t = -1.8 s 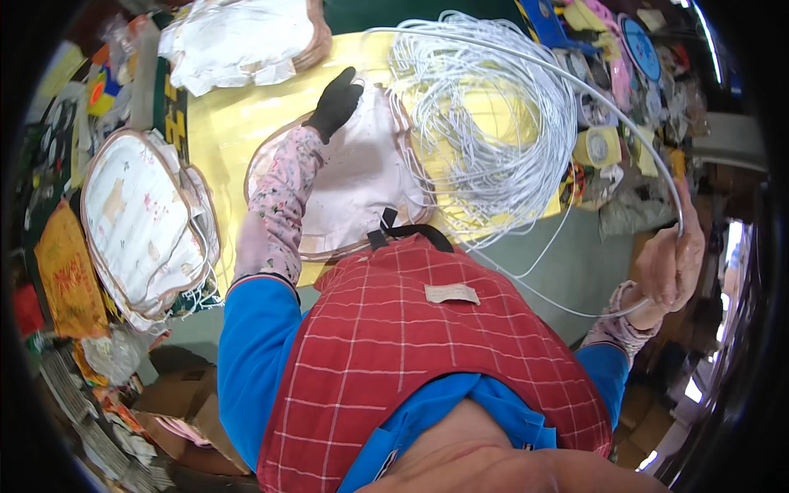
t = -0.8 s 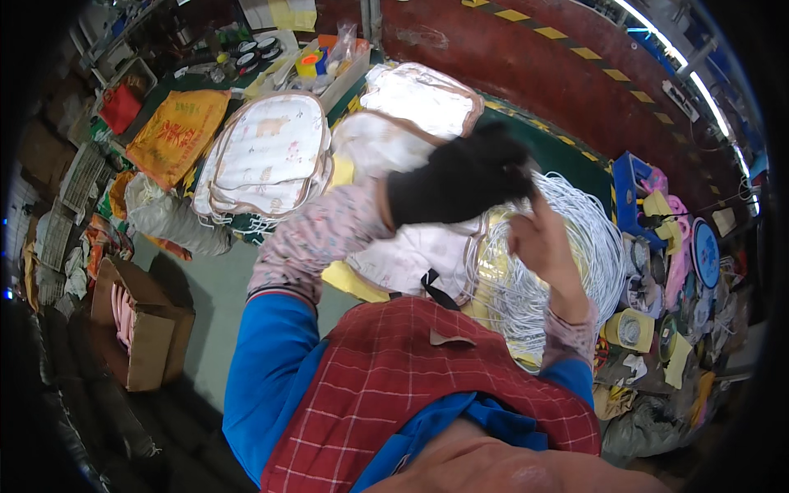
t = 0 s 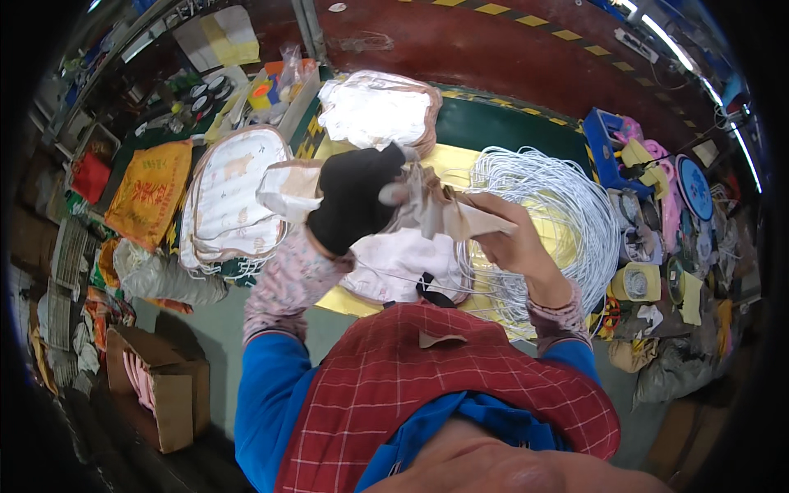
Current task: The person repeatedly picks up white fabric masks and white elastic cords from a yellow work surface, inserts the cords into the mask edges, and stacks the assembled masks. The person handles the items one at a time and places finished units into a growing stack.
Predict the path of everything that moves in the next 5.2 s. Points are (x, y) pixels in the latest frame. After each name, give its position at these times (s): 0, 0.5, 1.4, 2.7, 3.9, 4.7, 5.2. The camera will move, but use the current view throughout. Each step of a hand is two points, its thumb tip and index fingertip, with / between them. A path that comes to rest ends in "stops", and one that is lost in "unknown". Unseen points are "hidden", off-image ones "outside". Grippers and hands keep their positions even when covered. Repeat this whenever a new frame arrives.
white fabric piece with brown trim: (419, 203) (418, 189) (240, 179) (229, 186) stops
white cord: (450, 197) (422, 155) hidden hidden hidden hidden hidden
white cord: hidden hidden hidden (569, 240) (601, 329) (604, 300) (600, 227)
left hand: (409, 184)/(403, 154) (314, 192)/(311, 171) (239, 171)/(228, 156) (447, 285)/(449, 275) (528, 354)/(547, 339) (424, 261)/(434, 257) (426, 237)/(429, 226)
right hand: (480, 224)/(465, 198) (505, 203)/(494, 184) (576, 276)/(574, 275) (586, 253)/(588, 248) (642, 315)/(641, 297) (627, 279)/(624, 268) (595, 236)/(598, 222)

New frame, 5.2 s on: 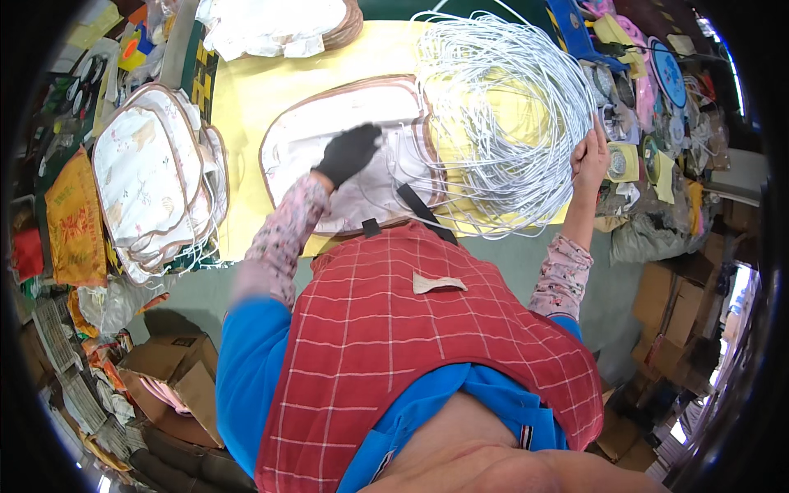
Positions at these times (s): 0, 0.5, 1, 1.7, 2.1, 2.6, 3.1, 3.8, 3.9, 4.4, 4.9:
white fabric piece with brown trim: (345, 154) (362, 154) (318, 104) (366, 142) (358, 98) (420, 76) (304, 38) (296, 120) (281, 123) (83, 207) (138, 183)
white cord: (594, 123) (605, 114) (553, 31) (581, 106) (475, 97) (463, 54) (507, 128) (422, 172) (413, 172) (156, 205) hidden
left hand: (378, 146)/(378, 132) (377, 62)/(377, 56) (264, 30)/(265, 10) (188, 97)/(127, 62) (300, 83)/(295, 33) (296, 105)/(232, 21) (161, 169)/(159, 163) (194, 212)/(201, 209) (185, 218)/(193, 217) (103, 308)/(104, 318) (250, 161)/(240, 147)
right hand: (589, 134)/(591, 117) (620, 172)/(617, 144) (629, 171)/(619, 137) (592, 158)/(567, 135) (522, 140)/(515, 140) (567, 122)/(552, 99) (530, 28)/(479, 40) (444, 99)/(434, 121) (433, 92)/(426, 113) (418, 151)/(406, 137) (554, 172)/(554, 171)

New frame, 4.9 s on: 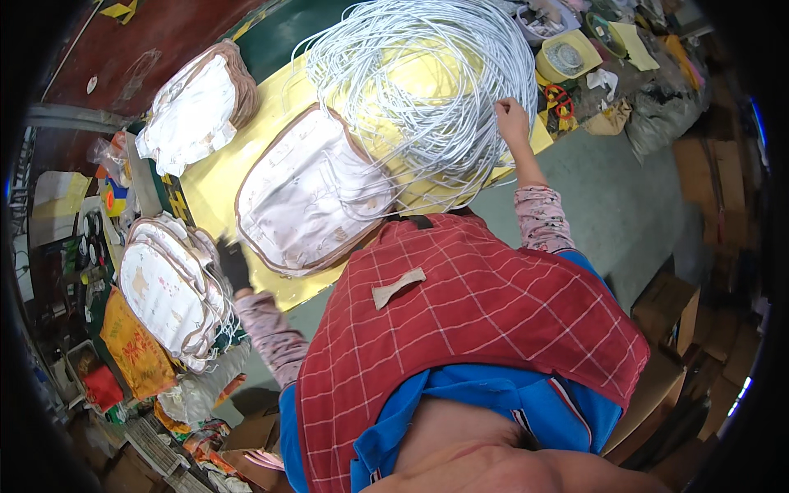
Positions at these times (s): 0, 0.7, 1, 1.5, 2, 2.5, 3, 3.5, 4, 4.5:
white fabric piece with brown trim: (311, 191) (311, 191) (311, 191) (311, 191) (322, 184) (266, 176) (241, 163) (250, 165) (269, 136) (217, 138)
white cord: hidden (437, 87) (433, 47) (388, 38) (360, 64) (320, 43) (267, 123) (237, 142) (211, 152) (342, 153)
left hand: (236, 243)/(224, 236) (405, 224)/(410, 207) (374, 247)/(382, 225) (357, 195)/(365, 177) (291, 109)/(285, 99) (190, 161)/(183, 151) (154, 229)/(122, 202) (184, 203)/(166, 198) (158, 253)/(125, 231) (182, 272)/(176, 265)
right hand: (496, 105)/(498, 103) (408, 20)/(380, 20) outside (390, 44)/(384, 40) (426, 84)/(411, 71) (470, 75)/(442, 62) (353, 120)/(311, 91) (348, 123)/(340, 125) (352, 122)/(342, 112) (329, 124)/(321, 167)

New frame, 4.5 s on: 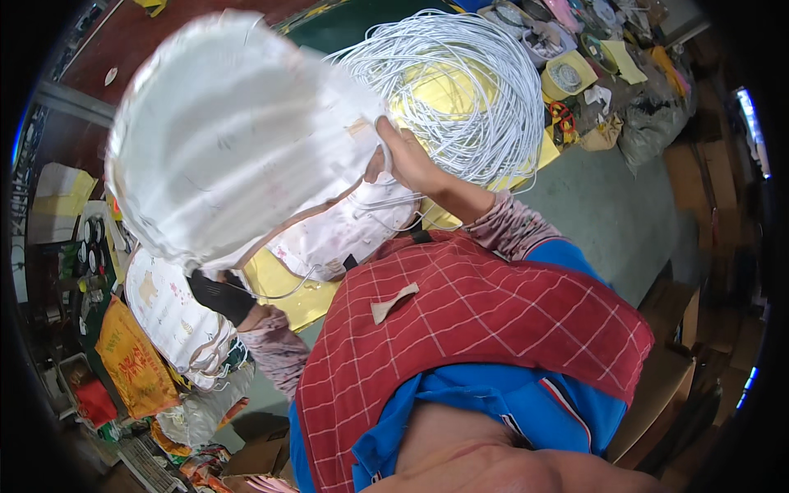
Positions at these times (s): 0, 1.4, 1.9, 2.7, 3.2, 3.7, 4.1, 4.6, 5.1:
white fabric piece with brown trim: (240, 142) (167, 298) stops
white fabric piece with brown trim: (351, 224) (351, 224) (351, 224) (326, 186) (289, 227) (271, 216) (309, 166) (319, 160) (256, 162)
white cord: hidden (474, 46) (467, 56) (426, 66) (394, 121) (343, 144) (319, 133) (301, 140) (372, 177)
left hand: (202, 271)/(195, 264) (420, 214)/(419, 193) (401, 245)/(407, 242) (267, 134)/(263, 124) (277, 147)/(279, 129) (298, 167)/(272, 137) (275, 179)/(245, 149) (242, 235)/(234, 203) (210, 268)/(209, 266)
right hand: (380, 123)/(368, 164) outside (461, 37)/(434, 38) (508, 100)/(488, 85) (457, 123)/(426, 115) (402, 148)/(361, 133) (433, 131)/(397, 118) (366, 108)/(356, 107) (396, 118)/(383, 129)

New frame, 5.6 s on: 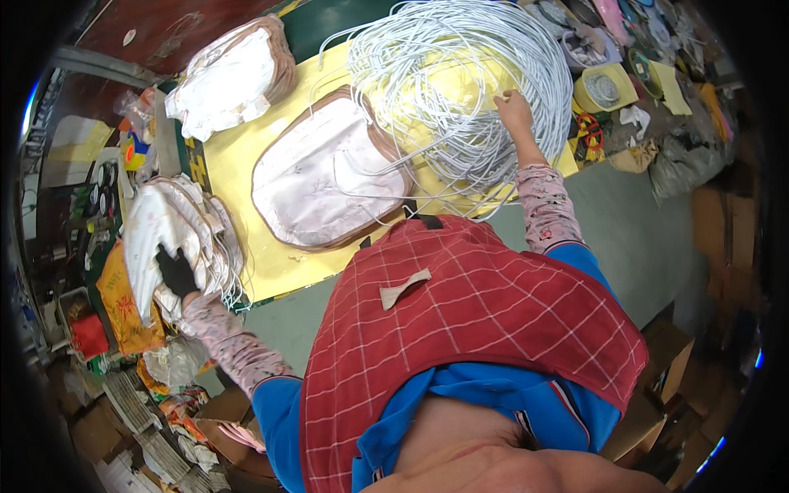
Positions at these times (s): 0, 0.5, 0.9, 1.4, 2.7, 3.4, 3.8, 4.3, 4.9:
white fabric piece with brown trim: (327, 173) (327, 173) (327, 173) (327, 173) (191, 241) (255, 158) (276, 146) (245, 103) (158, 235)
white cord: (496, 108) (469, 86) (474, 32) (403, 39) (371, 63) (297, 100) (280, 100) (379, 102) hidden
left hand: (176, 248)/(159, 243) (390, 200)/(388, 193) (379, 186)/(381, 179) (345, 117)/(342, 109) (253, 111)/(250, 101) (230, 139)/(217, 123) (211, 153)/(186, 133) (176, 201)/(177, 194) (157, 263)/(141, 262)
right hand: (497, 97)/(506, 94) (459, 35)/(447, 23) (471, 25)/(459, 10) (429, 61)/(425, 45) (444, 103)/(408, 72) (394, 106)/(387, 106) (397, 88)/(389, 89) (366, 46)/(369, 72) (460, 87)/(467, 87)

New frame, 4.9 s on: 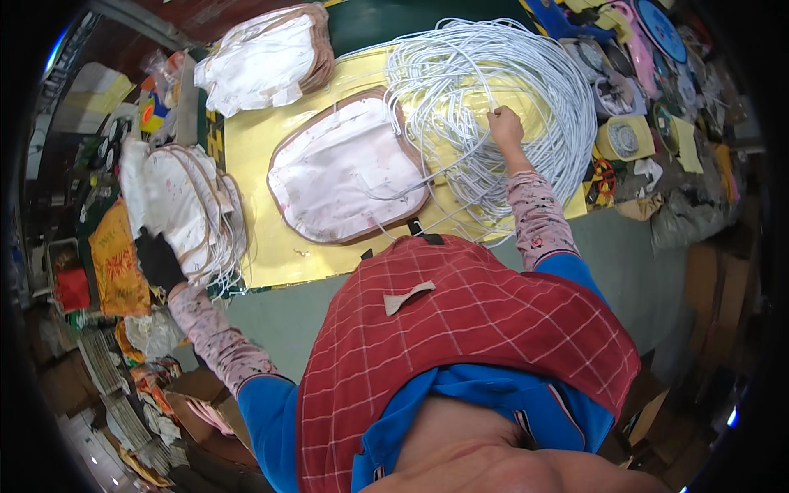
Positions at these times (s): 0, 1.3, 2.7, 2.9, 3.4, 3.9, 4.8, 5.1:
white fabric piece with brown trim: (163, 203) (168, 221) (168, 221) (168, 221) (168, 221) (168, 221) hidden hidden
white fabric piece with brown trim: (348, 169) (348, 169) (271, 188) (304, 141) (321, 156) (276, 80) (164, 215) (164, 215)
white cord: (492, 108) (454, 60) (351, 139) (301, 83) (324, 109) (419, 90) hidden hidden
white cord: hidden hidden hidden hidden hidden hidden (490, 91) (445, 76)
left hand: (158, 233)/(142, 229) (366, 109)/(367, 106) (265, 142)/(245, 131) (230, 151)/(204, 129) (291, 144)/(271, 105) (191, 178)/(188, 164) (307, 198)/(295, 179) (387, 200)/(387, 184)
right hand: (490, 113)/(497, 114) (511, 111)/(500, 92) (426, 146)/(397, 116) (463, 138)/(434, 93) (431, 136)/(415, 119) (418, 48)/(414, 88) (479, 98)/(477, 99) (445, 67)/(427, 74)

